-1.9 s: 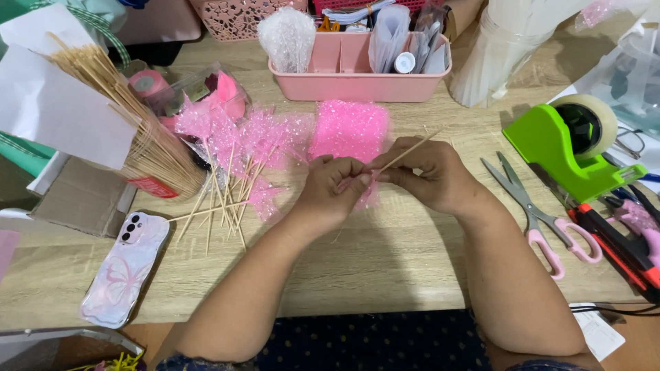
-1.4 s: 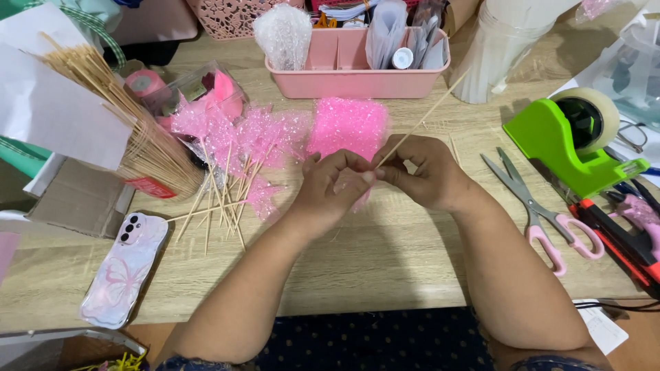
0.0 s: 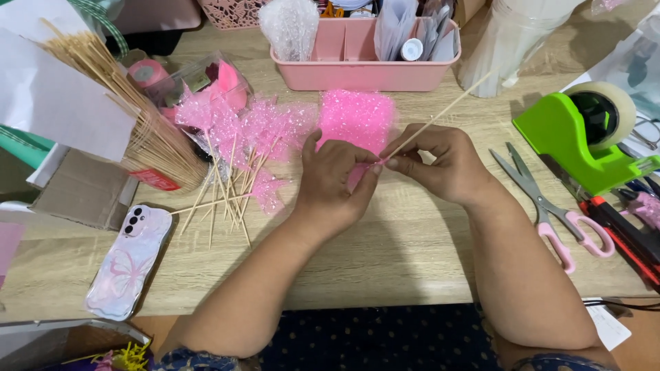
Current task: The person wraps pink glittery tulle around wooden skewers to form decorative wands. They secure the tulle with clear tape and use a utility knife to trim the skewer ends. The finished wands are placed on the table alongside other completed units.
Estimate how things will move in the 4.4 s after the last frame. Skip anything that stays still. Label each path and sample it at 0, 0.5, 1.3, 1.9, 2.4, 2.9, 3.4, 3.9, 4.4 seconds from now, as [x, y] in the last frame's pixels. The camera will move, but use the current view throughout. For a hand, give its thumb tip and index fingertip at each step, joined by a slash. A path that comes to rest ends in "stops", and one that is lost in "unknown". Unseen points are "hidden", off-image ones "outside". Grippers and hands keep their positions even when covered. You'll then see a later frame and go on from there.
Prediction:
wooden skewer wand with pink tulle: [400, 147] [406, 156] [398, 147] [397, 151] [379, 153] [385, 155] [390, 153] [394, 152] [400, 149]
left hand: [377, 169]/[373, 163] [385, 181]/[390, 184] [385, 178]/[384, 178] [379, 170]/[381, 175] [376, 175]/[375, 171] [384, 177]/[383, 178] [388, 180]/[387, 177] [388, 181]/[388, 176] [391, 173]/[392, 167]
right hand: [383, 163]/[382, 157] [379, 180]/[379, 174] [382, 171]/[378, 155] [371, 183]/[373, 176] [383, 184]/[385, 154] [654, 129]/[650, 153] outside [631, 184]/[624, 190] [427, 188]/[431, 200]

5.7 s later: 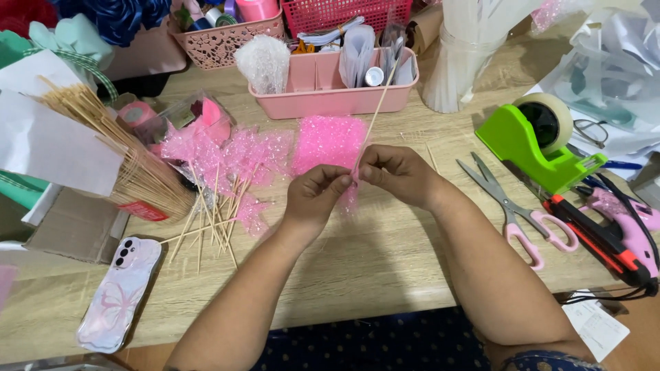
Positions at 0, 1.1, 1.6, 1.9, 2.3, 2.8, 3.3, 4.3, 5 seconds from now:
wooden skewer wand with pink tulle: [360, 155] [353, 156] [347, 157] [353, 159] [364, 162] [369, 172] [372, 168] stops
left hand: [351, 177]/[351, 171] [337, 186]/[340, 180] [332, 186]/[332, 178] [335, 191]/[337, 179] [345, 185]/[337, 169] [349, 190]/[346, 186] [353, 187]/[356, 187] [357, 192]/[354, 190] [366, 201]/[355, 188]
right hand: [357, 169]/[360, 178] [349, 185]/[351, 183] [349, 188]/[342, 145] [359, 194]/[350, 186] [354, 186]/[353, 181] [354, 189]/[353, 179] [358, 185]/[351, 167] [360, 187]/[352, 179] [359, 184]/[358, 181]

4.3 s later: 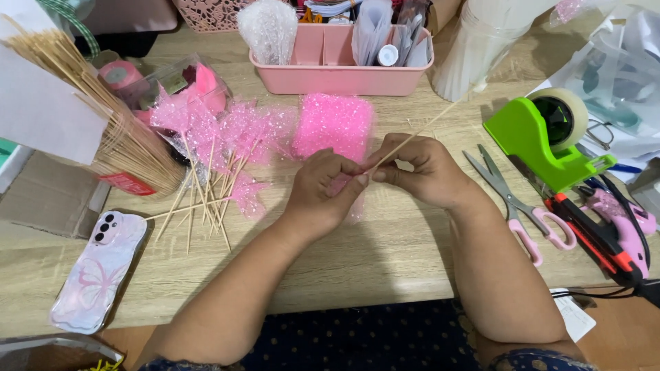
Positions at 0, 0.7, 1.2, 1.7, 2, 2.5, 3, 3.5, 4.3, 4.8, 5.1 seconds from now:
wooden skewer wand with pink tulle: [390, 155] [390, 156] [386, 156] [388, 159] [384, 160] [392, 163] [392, 156] [393, 159] [405, 149] [400, 178] [378, 130]
left hand: [365, 179]/[362, 177] [375, 189]/[364, 175] [366, 179]/[371, 180] [371, 183]/[371, 177] [368, 182]/[365, 178] [374, 188]/[374, 192] [364, 186]/[363, 177] [375, 185]/[376, 189] [334, 149]/[337, 133] [350, 162]/[357, 163] [366, 178]/[375, 176]
right hand: [370, 175]/[363, 165] [369, 171]/[368, 167] [373, 176]/[368, 162] [371, 177]/[369, 173] [369, 174]/[366, 167] [370, 184]/[367, 180] [372, 172]/[368, 167] [365, 184]/[361, 180] [384, 157]/[404, 172] [368, 161]/[376, 180] [375, 159]/[369, 155]

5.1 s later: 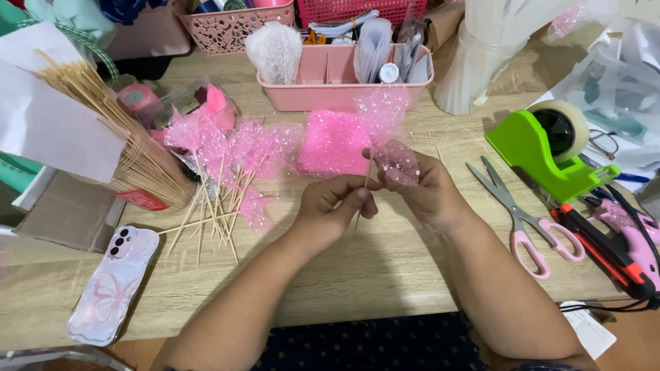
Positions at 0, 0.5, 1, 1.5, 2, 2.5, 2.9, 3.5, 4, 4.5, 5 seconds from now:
wooden skewer wand with pink tulle: [378, 144] [402, 151] [409, 148] [419, 143] [221, 109] [227, 125] stops
pink glitter tulle square: hidden hidden hidden hidden hidden [340, 137] [328, 160] [316, 153] [348, 181] [385, 222] [385, 222]
bare wooden skewer: [439, 157] [439, 157] [439, 157] [439, 157] [439, 157] [439, 157] [439, 157] [422, 166] [403, 164] [407, 158] [382, 171]
left hand: [368, 191]/[377, 189] [381, 203]/[388, 202] [386, 202]/[390, 200] [367, 198]/[371, 197] [234, 169]/[220, 174] [349, 172]/[316, 122] [329, 165]/[325, 163] [324, 153]/[317, 140] [340, 169]/[327, 135] [356, 175]/[355, 148] [372, 195]/[379, 178]
right hand: [375, 173]/[371, 168] [386, 170]/[389, 166] [389, 170]/[393, 157] [390, 174]/[393, 159] [360, 182]/[353, 152] [374, 153]/[365, 141] [443, 150]/[455, 143] [426, 138]/[434, 108] [417, 146]/[418, 129] [426, 137]/[429, 124] [386, 164]/[393, 130]

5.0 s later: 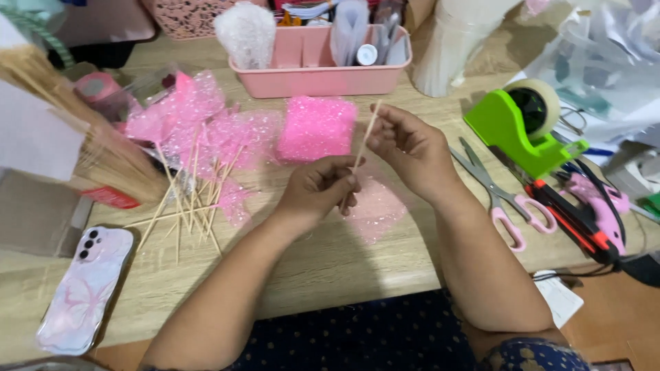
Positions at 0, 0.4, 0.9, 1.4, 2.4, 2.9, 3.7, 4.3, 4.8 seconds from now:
bare wooden skewer: [362, 150] [348, 146] [338, 137] [300, 110] [331, 117] [332, 117] [332, 127] stops
red and black utility knife: [564, 212] [541, 189] [537, 166] [344, 149] [343, 145] [345, 142] [341, 154] [364, 125] [357, 133]
left hand: [354, 178]/[359, 161] [342, 171]/[350, 153] [338, 162]/[346, 143] [301, 139]/[311, 136] [311, 155]/[316, 157] [312, 155]/[316, 158] [316, 159]/[321, 156] stops
right hand: [366, 146]/[371, 111] [550, 178]/[556, 178] [545, 180]/[560, 168] [348, 169]/[370, 154] [357, 164]/[357, 147] [362, 157]/[362, 143] [355, 173]/[356, 156] [379, 150]/[383, 131] [369, 153]/[370, 134]

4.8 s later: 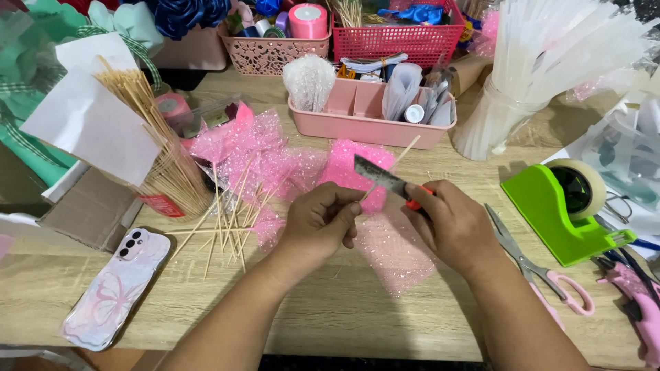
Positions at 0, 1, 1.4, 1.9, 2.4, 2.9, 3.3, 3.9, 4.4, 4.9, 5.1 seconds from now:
bare wooden skewer: [379, 180] [375, 180] [371, 176] [375, 179] [378, 179] [377, 178] [377, 177] [383, 192] [380, 193] [379, 193] [388, 194]
red and black utility knife: [404, 190] [429, 178] [388, 204] [387, 205] [385, 204] [386, 202] [386, 200] [428, 185] [401, 196] [402, 190] [445, 166]
left hand: [356, 207]/[362, 199] [358, 203]/[364, 192] [355, 202]/[362, 197] [357, 203]/[361, 198] [360, 204]/[359, 203] [361, 209]/[357, 207] [362, 207]/[363, 202] [372, 217]/[374, 204] [369, 216]/[373, 205] [369, 214]/[372, 199] [372, 222]/[376, 207]
right hand: [408, 207]/[412, 190] [425, 198]/[434, 175] [391, 222]/[395, 201] [391, 224]/[395, 203] [391, 222]/[393, 203] [391, 220]/[395, 201] [394, 217]/[396, 204] [424, 208]/[435, 185] [401, 215]/[405, 193] [403, 209]/[408, 187] [440, 188]/[451, 164]

